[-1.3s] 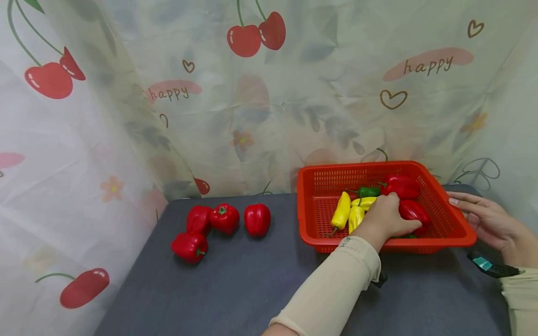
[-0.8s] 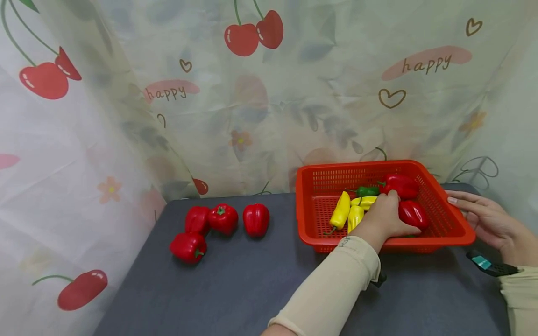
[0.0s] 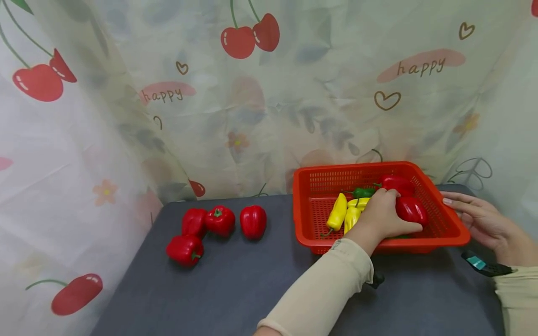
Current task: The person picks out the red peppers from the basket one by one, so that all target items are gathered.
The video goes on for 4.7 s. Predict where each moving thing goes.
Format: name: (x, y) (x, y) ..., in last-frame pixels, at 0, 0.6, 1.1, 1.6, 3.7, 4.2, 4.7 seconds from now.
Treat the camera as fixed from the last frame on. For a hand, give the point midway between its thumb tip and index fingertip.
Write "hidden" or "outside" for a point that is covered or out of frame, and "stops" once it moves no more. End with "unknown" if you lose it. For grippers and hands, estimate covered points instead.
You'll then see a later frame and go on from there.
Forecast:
red bell pepper: (410, 210) (407, 199) (379, 194) (330, 204) (257, 240) (258, 244) (258, 247)
left hand: (406, 210) (402, 198) (373, 193) (325, 203) (254, 237) (255, 240) (255, 242)

